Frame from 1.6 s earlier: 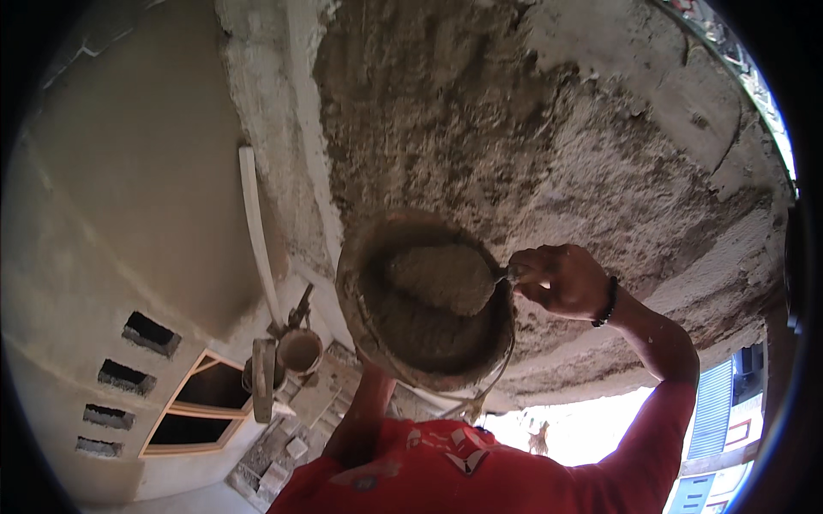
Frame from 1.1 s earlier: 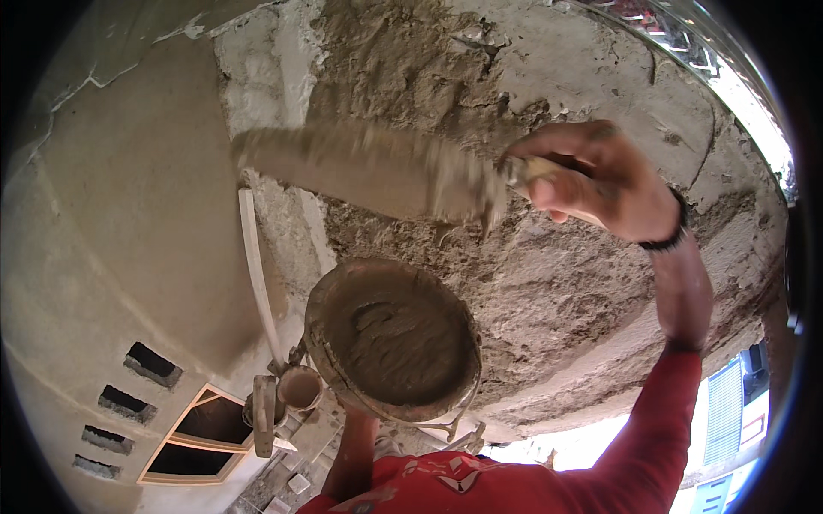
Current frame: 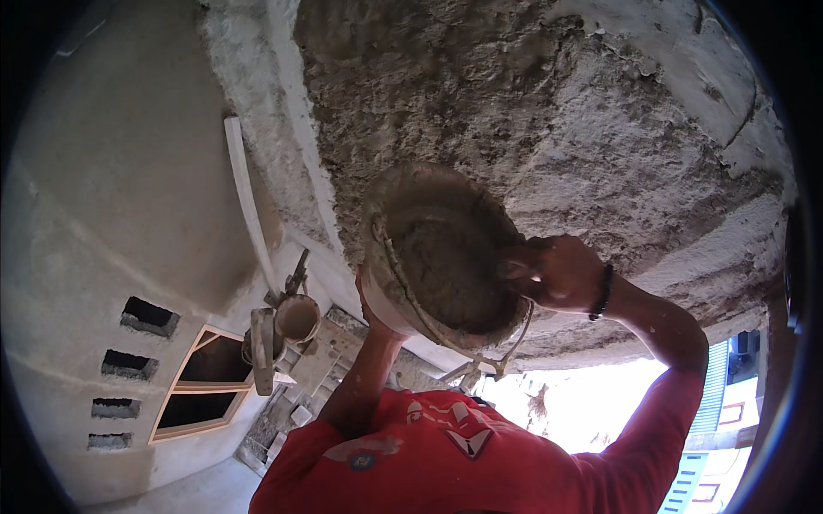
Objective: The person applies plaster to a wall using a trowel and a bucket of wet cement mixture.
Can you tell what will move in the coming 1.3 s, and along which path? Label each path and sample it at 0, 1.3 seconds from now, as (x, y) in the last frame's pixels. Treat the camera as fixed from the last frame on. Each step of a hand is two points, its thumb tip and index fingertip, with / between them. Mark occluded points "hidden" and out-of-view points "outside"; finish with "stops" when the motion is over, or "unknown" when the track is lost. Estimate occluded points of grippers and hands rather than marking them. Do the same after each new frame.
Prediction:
cement-coated bucket with wire handle: (444, 257) (409, 271)
pointed metal trowel with wooden handle: (473, 270) outside
left hand: (354, 274)/(389, 246) (333, 300)/(361, 269)
right hand: (518, 284)/(505, 262) (689, 52)/(684, 42)

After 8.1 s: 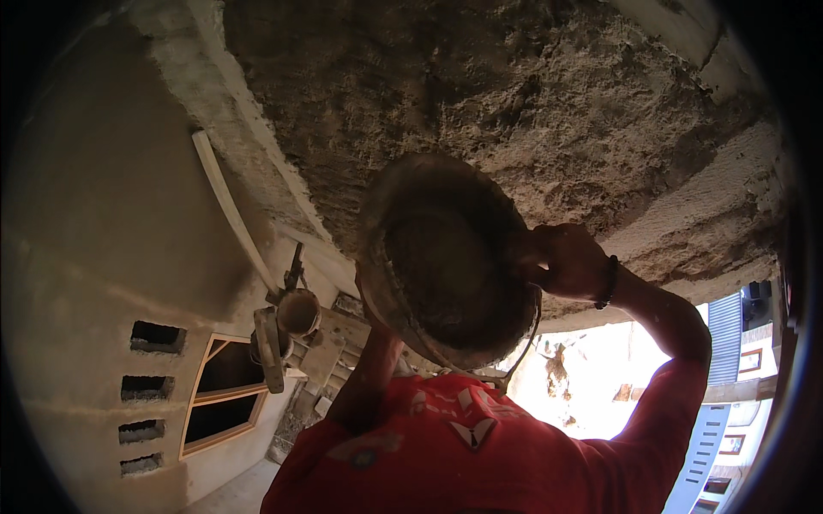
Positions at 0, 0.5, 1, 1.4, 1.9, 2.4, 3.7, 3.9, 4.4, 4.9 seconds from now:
cement-coated bucket with wire handle: hidden hidden (391, 254) (434, 254) (463, 279) hidden hidden (441, 300) (430, 301) hidden
pointed metal trowel with wooden handle: (473, 263) (412, 174) hidden (573, 105) (494, 285) (451, 295) (476, 279) (473, 289) (460, 312) (442, 298)
right hand: (523, 267)/(514, 254) (531, 176)/(524, 154) unknown

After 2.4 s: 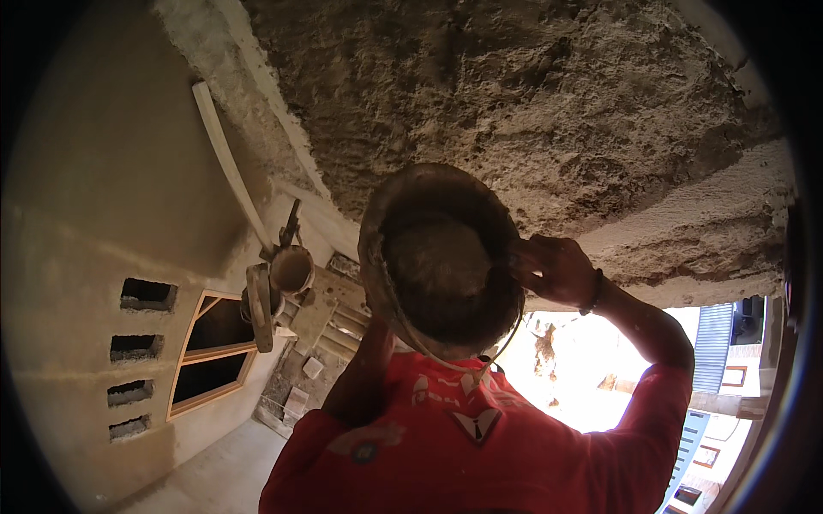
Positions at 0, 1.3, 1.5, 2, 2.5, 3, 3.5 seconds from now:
pointed metal trowel with wooden handle: (455, 258) (483, 244) (477, 254) (461, 278) (443, 261) (425, 280) (514, 200)
right hand: (520, 274)/(509, 251) (549, 242)/(538, 228) (521, 255)/(517, 240) (487, 291)/(479, 281) (495, 274)/(484, 259) (499, 277)/(491, 258) (572, 222)/(564, 206)

